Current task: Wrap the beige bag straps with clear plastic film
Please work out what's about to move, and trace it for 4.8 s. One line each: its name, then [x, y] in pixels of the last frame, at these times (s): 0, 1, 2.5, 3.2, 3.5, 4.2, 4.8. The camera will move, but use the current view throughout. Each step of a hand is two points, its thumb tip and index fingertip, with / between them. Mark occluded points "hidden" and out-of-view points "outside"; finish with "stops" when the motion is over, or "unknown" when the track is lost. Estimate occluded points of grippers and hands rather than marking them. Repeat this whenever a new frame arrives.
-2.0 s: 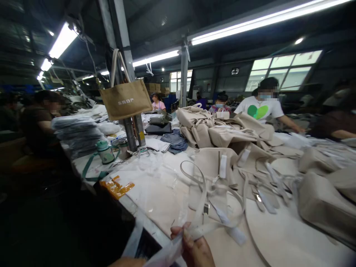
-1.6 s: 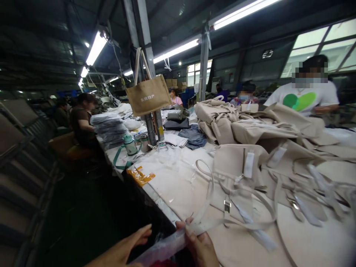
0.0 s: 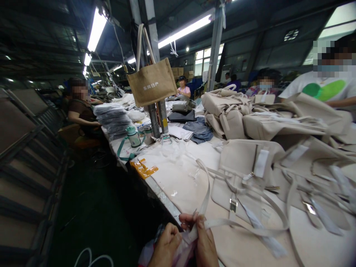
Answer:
clear plastic film sleeve: [182, 245] [187, 256] [177, 240] [169, 240] [167, 245] [171, 240] [180, 238]
left hand: [182, 233]/[178, 239] [189, 251]/[192, 251] unknown
right hand: [200, 215]/[185, 218] [203, 218]/[189, 221] [208, 206]/[196, 218] [179, 227]/[179, 224] [175, 232]/[172, 228] [185, 225]/[184, 222] [178, 243]/[178, 229]

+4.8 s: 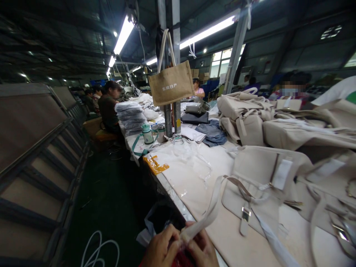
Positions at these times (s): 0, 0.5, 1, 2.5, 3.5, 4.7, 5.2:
clear plastic film sleeve: [190, 234] [201, 221] [209, 221] [225, 200] [234, 198] [233, 196] [242, 191]
left hand: [180, 240]/[179, 247] [184, 232]/[183, 239] unknown
right hand: [189, 237]/[189, 225] [201, 223]/[197, 219] [211, 217]/[202, 215] [240, 202]/[233, 193] [230, 207]/[223, 215] [250, 201]/[241, 196] [249, 200]/[244, 199]

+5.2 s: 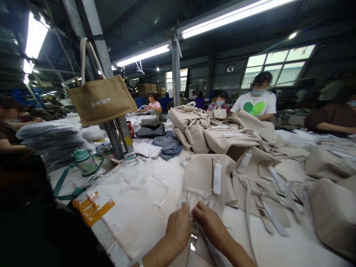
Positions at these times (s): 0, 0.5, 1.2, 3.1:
beige backpack with straps: [204, 193] [206, 192] [204, 195] [197, 197]
clear plastic film sleeve: [192, 209] [198, 210] [195, 213] [171, 198]
left hand: [186, 217]/[187, 214] [191, 213]/[193, 205] [189, 226]/[188, 225] [169, 215]/[171, 222]
right hand: [199, 218]/[194, 219] [204, 214]/[200, 213] [212, 203]/[208, 204] [191, 234]/[191, 222]

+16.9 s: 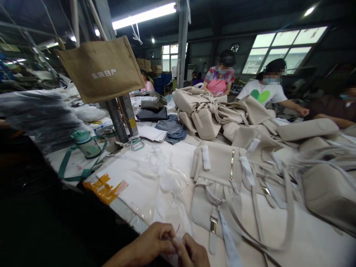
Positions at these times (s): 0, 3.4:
clear plastic film sleeve: [176, 245] [201, 232]
left hand: [174, 251]/[176, 245] [194, 236]/[190, 235]

